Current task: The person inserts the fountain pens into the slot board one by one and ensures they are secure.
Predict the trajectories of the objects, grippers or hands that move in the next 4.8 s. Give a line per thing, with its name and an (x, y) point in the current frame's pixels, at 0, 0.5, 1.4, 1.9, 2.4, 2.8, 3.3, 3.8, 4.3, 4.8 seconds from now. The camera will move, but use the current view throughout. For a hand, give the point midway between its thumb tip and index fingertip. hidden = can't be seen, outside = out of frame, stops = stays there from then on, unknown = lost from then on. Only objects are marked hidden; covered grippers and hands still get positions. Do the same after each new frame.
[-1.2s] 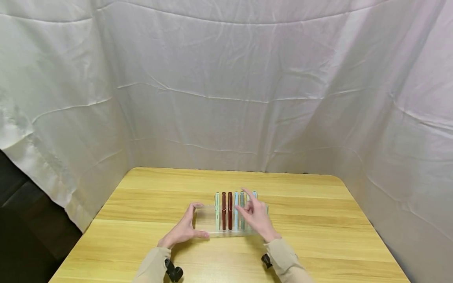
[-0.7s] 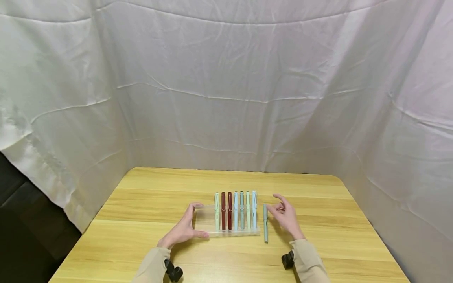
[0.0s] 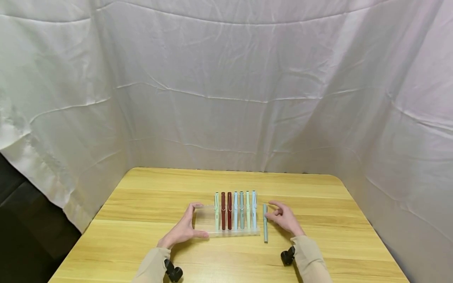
gray-green fountain pen: (265, 224) (265, 225) (269, 228) (268, 229) (269, 228) (270, 227) (270, 223) (268, 220) (264, 215) (259, 213)
right hand: (269, 208) (267, 210) (267, 213) (266, 214) (268, 213) (268, 211) (270, 207) (268, 202) (265, 199) (259, 198)

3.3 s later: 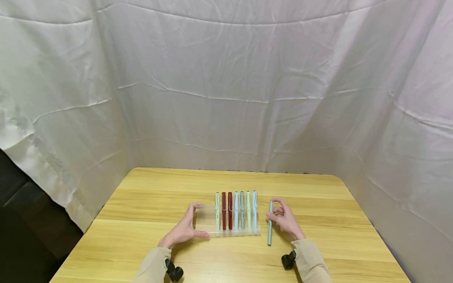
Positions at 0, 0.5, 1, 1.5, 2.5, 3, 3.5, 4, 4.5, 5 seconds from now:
gray-green fountain pen: (270, 223) (269, 220) (265, 216) (259, 214) (239, 210) (229, 210) (220, 211) (215, 212) stops
right hand: (270, 207) (269, 202) (265, 199) (260, 198) (240, 197) (230, 196) (221, 198) (214, 203) stops

